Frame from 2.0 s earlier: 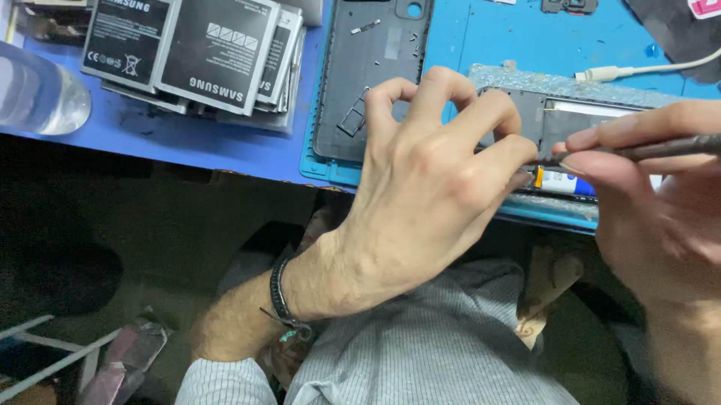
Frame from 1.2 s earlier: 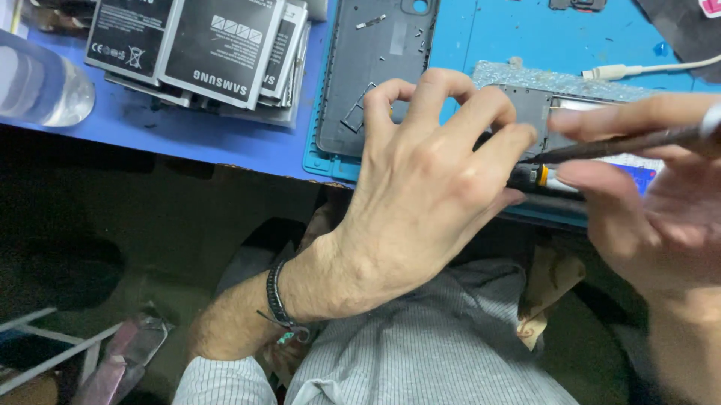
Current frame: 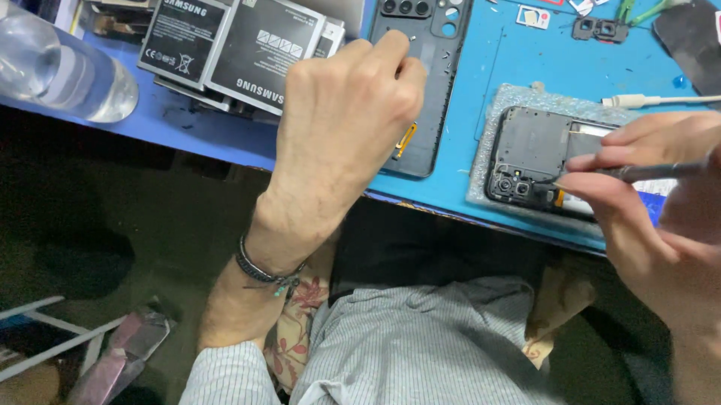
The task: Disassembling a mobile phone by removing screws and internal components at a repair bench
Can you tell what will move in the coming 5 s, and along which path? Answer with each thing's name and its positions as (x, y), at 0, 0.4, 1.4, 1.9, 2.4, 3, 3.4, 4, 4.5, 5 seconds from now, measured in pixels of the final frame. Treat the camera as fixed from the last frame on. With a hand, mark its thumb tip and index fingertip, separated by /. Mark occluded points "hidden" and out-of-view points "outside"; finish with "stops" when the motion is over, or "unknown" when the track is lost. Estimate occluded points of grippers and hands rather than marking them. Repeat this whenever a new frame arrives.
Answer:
dark precision screwdriver: (636, 173) (638, 174) (634, 166) (639, 158) (677, 162) (691, 163) (680, 172) (691, 163) (682, 149) (671, 150)
left hand: (370, 79)/(387, 104) (372, 48)/(397, 73) (431, 88)/(431, 127) (447, 93)/(437, 128) (547, 155)/(526, 158) (573, 159)/(559, 157) (586, 159)/(580, 157) (583, 198)/(567, 170) (571, 219)/(554, 171) (507, 94)/(512, 14)
right hand: (574, 165)/(582, 187) (562, 170)/(604, 163) (565, 162)/(625, 139) (592, 141)/(585, 169) (707, 149)/(641, 156) (705, 143)/(663, 166) outside/(699, 167) (679, 129)/(636, 163) (648, 124)/(649, 136) (649, 141)/(658, 142)

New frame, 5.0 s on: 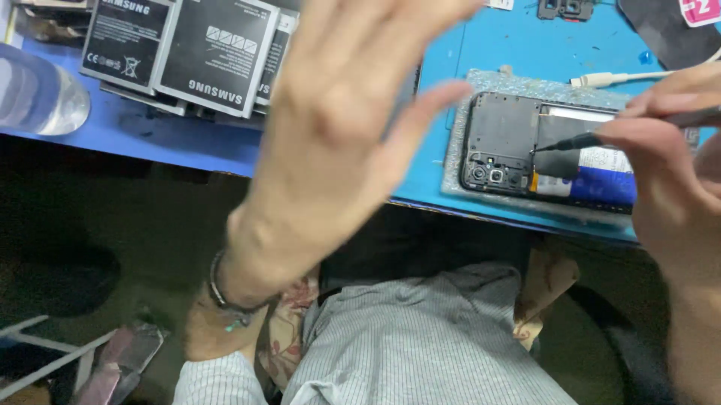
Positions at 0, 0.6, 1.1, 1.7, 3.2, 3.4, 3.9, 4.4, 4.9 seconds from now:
dark precision screwdriver: (640, 127) (634, 138) (624, 114) (628, 113) (670, 105) (640, 123) stops
left hand: (470, 81)/outside (375, 26)/(383, 72) (410, 46)/(404, 75) (387, 61)/(405, 65) (465, 100)/(445, 121) (479, 119)/(459, 125) (470, 107)/(457, 112) (466, 105)/(445, 116) (468, 110)/(448, 116)
right hand: (618, 120)/(627, 120) (609, 133)/(590, 142) (599, 100)/(584, 110) (584, 127)/(597, 96) outside/(689, 50) (689, 96)/(648, 101) (635, 92)/(630, 84) (643, 110)/(624, 69) (632, 112)/(623, 71)

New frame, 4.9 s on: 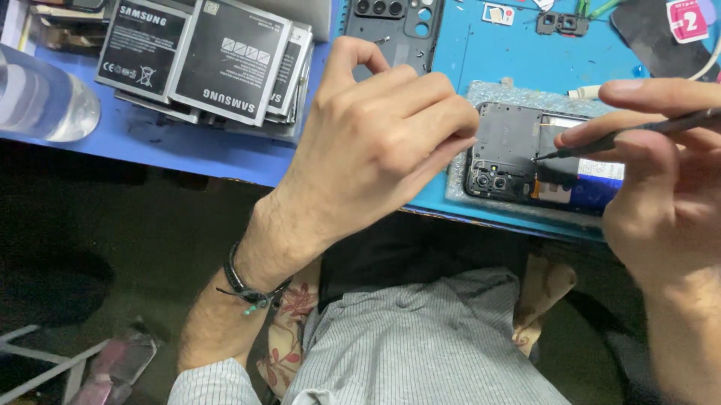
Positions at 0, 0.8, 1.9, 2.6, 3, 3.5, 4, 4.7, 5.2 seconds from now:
dark precision screwdriver: (636, 133) (630, 130) (700, 133) (640, 92) (588, 118) (571, 130) (551, 114) (560, 120) (556, 111)
left hand: (477, 120)/(459, 126) (498, 147)/(492, 147) (536, 161)/(525, 156) (498, 141)/(488, 138) (492, 213)/(477, 153) (476, 205)/(470, 153) (340, 90)/(373, 19) (385, 41)/(391, 64) (426, 40)/(419, 68)
right hand: (635, 124)/(623, 85) (569, 158)/(697, 102) (688, 88)/(671, 108) (603, 66)/(615, 56) (547, 114)/(673, 44) (521, 133)/(609, 91) (554, 130)/(594, 44) (518, 114)/(558, 111) (522, 120)/(635, 43)

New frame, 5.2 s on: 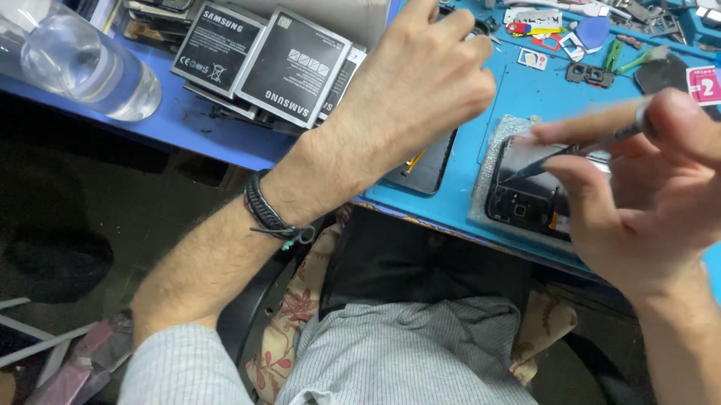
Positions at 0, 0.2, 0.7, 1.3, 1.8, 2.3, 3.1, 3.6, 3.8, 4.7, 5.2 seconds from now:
dark precision screwdriver: (580, 149) (584, 161) (572, 150) (573, 162) (582, 159) (656, 168) (659, 183) (662, 234) (660, 232) (645, 209) (636, 231)
left hand: (463, 73)/(453, 97) (467, 67)/(458, 91) (348, 15)/(328, 31) (428, 66)/(390, 84) (435, 76)/(432, 98) (555, 172)/(533, 168) (569, 180)/(550, 177) (567, 207)/(555, 215) (560, 210)/(550, 221) (548, 217)/(538, 213) (431, 58)/(425, 50)
right hand: (546, 154)/(657, 98) (535, 162)/(622, 130) (558, 156)/(616, 101) (531, 163)/(560, 151) (542, 157)/(556, 148) (719, 172)/(682, 169) (665, 169)/(633, 201) (632, 203)/(617, 229) (611, 205)/(608, 241) (634, 196)/(580, 187) (620, 230)/(601, 214)

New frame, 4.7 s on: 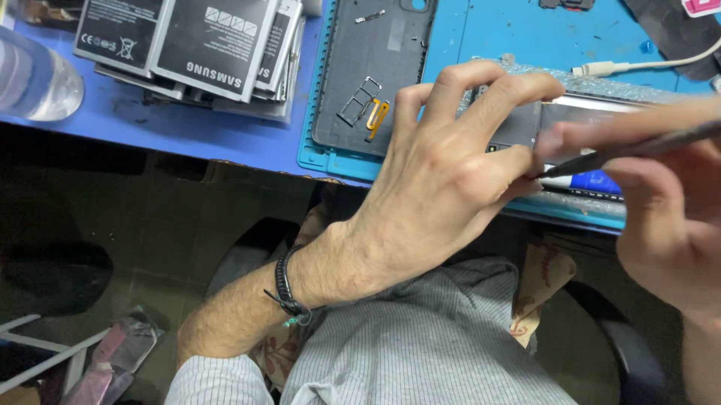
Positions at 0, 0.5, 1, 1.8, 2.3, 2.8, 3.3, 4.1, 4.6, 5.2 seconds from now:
dark precision screwdriver: (636, 149) (628, 175) (622, 185) (616, 146) (624, 185) (627, 178) (631, 175) (658, 100) (620, 55) (618, 9)
left hand: (531, 172)/(517, 170) outside outside (411, 27)/(398, 49) outside (507, 140)/(501, 125) (497, 133)/(488, 122) (498, 94)/(510, 82) (504, 84)/(493, 81) (496, 74)/(492, 77)
right hand: (622, 136)/(563, 134) (610, 176)/(588, 161) (571, 188)/(556, 196) (574, 142)/(575, 139) (560, 176)/(590, 167) (606, 160)/(581, 177) (603, 162)/(578, 170) outside/(686, 59) (684, 29)/(619, 36) outside/(556, 24)

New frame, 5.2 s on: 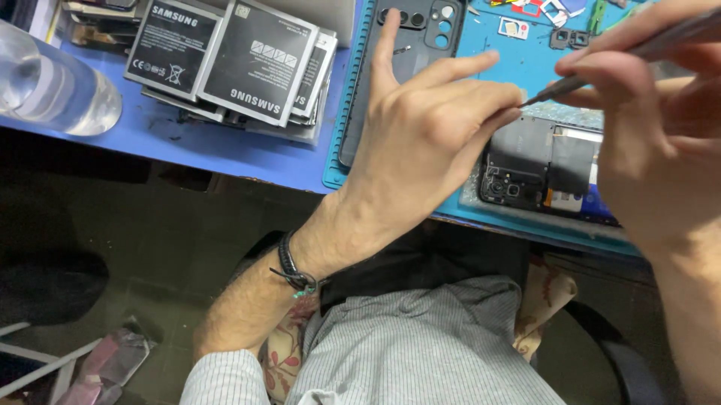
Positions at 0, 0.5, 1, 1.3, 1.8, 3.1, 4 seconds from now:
dark precision screwdriver: (631, 56) (601, 58) (586, 55) (585, 47) (573, 72) (587, 59) (577, 65)
left hand: (518, 107)/(514, 109) (452, 119)/(501, 102) (443, 121)/(493, 103) (544, 209)/(555, 174) (574, 221)/(598, 203) (568, 213)/(603, 197) (567, 217)/(605, 208)
right hand: (600, 29)/(574, 65) (555, 48)/(588, 38) (578, 45)/outside (571, 39)/(560, 43) (533, 68)/(596, 39) (560, 48)/(543, 74) (511, 82)/(666, 8)

